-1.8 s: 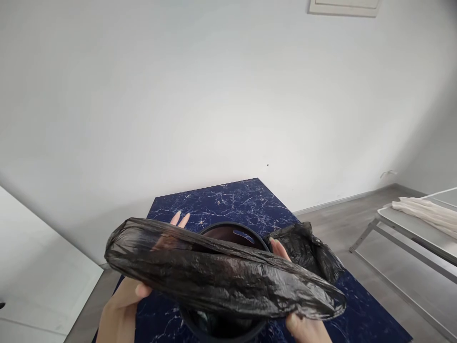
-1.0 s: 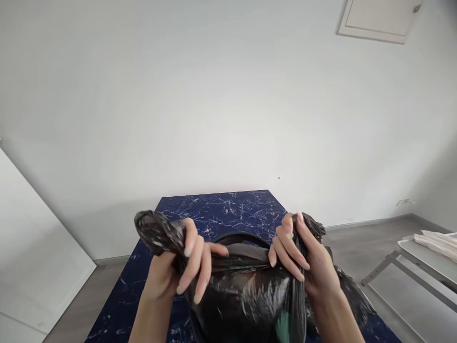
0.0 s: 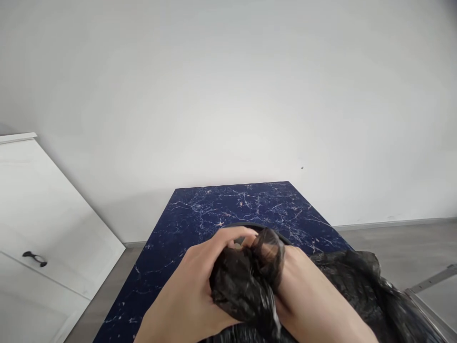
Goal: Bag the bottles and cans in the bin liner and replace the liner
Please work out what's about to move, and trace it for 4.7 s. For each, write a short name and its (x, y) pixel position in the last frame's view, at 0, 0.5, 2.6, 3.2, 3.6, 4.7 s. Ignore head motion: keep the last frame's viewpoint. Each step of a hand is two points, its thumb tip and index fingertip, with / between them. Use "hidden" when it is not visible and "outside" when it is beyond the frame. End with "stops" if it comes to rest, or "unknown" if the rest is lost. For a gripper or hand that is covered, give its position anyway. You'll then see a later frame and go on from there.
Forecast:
black bag filled with bottles and cans: (246, 305) (246, 313) (243, 333) (252, 333) (252, 340) (248, 318)
left hand: (246, 287)/(251, 239) (226, 256)/(210, 277) (227, 314)/(228, 260) (222, 294)/(231, 311) (225, 285)/(234, 289) (240, 251)/(246, 244)
right hand: (262, 277)/(246, 283) (243, 274)/(240, 271) (237, 251)/(215, 274) (250, 242)/(236, 246) (248, 295)/(235, 320) (267, 253)/(258, 278)

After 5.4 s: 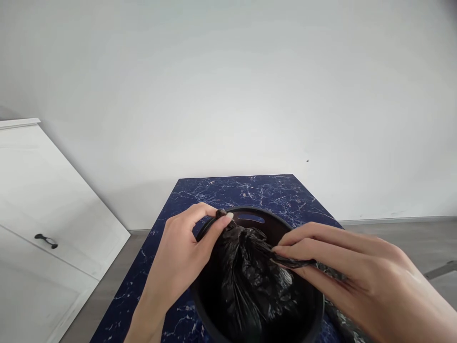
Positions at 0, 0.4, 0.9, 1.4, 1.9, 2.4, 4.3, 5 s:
black bag filled with bottles and cans: (253, 286) (264, 287) (267, 303) (263, 300) (250, 281) (264, 283) (360, 187) (312, 219)
mauve waste bin with dark rim: (257, 281) (257, 281) (257, 281) (257, 281) (257, 281) (257, 281) (253, 274) (236, 249)
left hand: (232, 215)/(227, 227) (223, 204)/(214, 221) (260, 254)/(247, 207) (242, 226)/(242, 228) (221, 204)/(213, 208) (228, 209)/(218, 220) (217, 227)/(229, 216) (201, 215)/(205, 199)
right hand: (292, 258)/(278, 261) (302, 264)/(294, 271) (259, 256)/(266, 273) (264, 257)/(260, 267) (283, 266)/(263, 283) (284, 270)/(270, 238) (412, 183)/(416, 188) (296, 204)/(297, 205)

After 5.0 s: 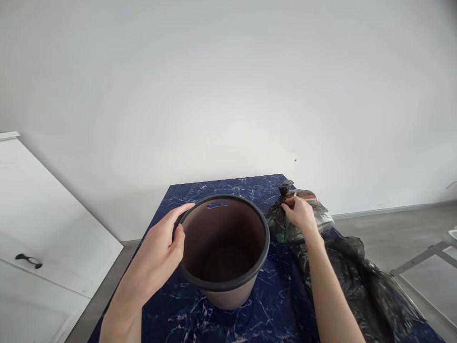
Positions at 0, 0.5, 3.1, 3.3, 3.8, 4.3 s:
empty black bin liner: (361, 291) (361, 291) outside outside outside outside
mauve waste bin with dark rim: (224, 252) (225, 252) (231, 273) stops
left hand: (186, 222)/(192, 205) (189, 222)/(198, 203) outside outside outside outside
right hand: (283, 204)/(284, 205) (297, 185)/(300, 173) outside outside outside outside

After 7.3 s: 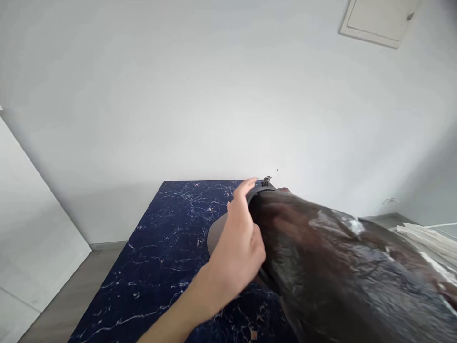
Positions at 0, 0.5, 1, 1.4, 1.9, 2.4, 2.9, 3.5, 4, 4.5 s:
empty black bin liner: (336, 272) (339, 281) (297, 251) (263, 232) (266, 222) (262, 218) (242, 207) (239, 210) (243, 210) (241, 207)
mauve waste bin with dark rim: (239, 238) (258, 252) (244, 237) (235, 230) (236, 224) stops
left hand: (253, 228)/(256, 180) (284, 258)/(296, 206) (229, 204)/(228, 178) (213, 196)/(215, 175) (217, 174)/(219, 165) (247, 195)/(250, 194) (218, 185)/(214, 199) (209, 177)/(212, 188) (224, 195)/(213, 165) (234, 226)/(219, 165)

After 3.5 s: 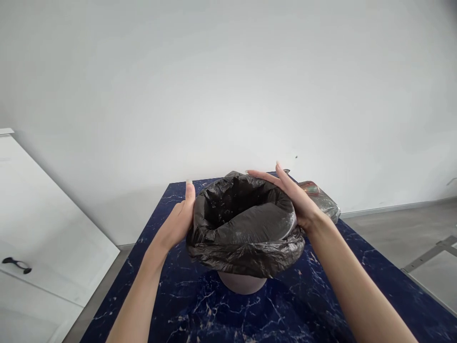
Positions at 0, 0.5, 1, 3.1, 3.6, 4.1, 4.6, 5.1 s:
empty black bin liner: (244, 224) (249, 226) (246, 223) (375, 226) (402, 241) stops
mauve waste bin with dark rim: (242, 246) (242, 246) (242, 244) (354, 249) (360, 249) stops
left hand: (196, 187)/(208, 196) (211, 220)/(201, 170) (232, 263)/(205, 170) (208, 231)/(198, 214) (296, 260)/(302, 224) (258, 242)/(275, 250) (219, 279)/(221, 252) (218, 278)/(221, 253)
right hand: (278, 165)/(245, 173) (285, 168)/(258, 170) (277, 251)/(260, 170) (354, 241)/(338, 197) (254, 270)/(249, 279) (240, 274)/(239, 285) (214, 302)/(210, 267) (216, 298)/(212, 263)

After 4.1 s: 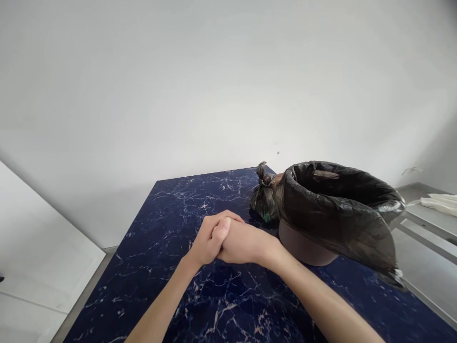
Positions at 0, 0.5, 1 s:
left hand: (232, 218)/(248, 226) (204, 262)/(206, 239) (204, 262)/(207, 240)
right hand: (220, 250)/(219, 259) (199, 280)/(196, 252) (201, 276)/(198, 249)

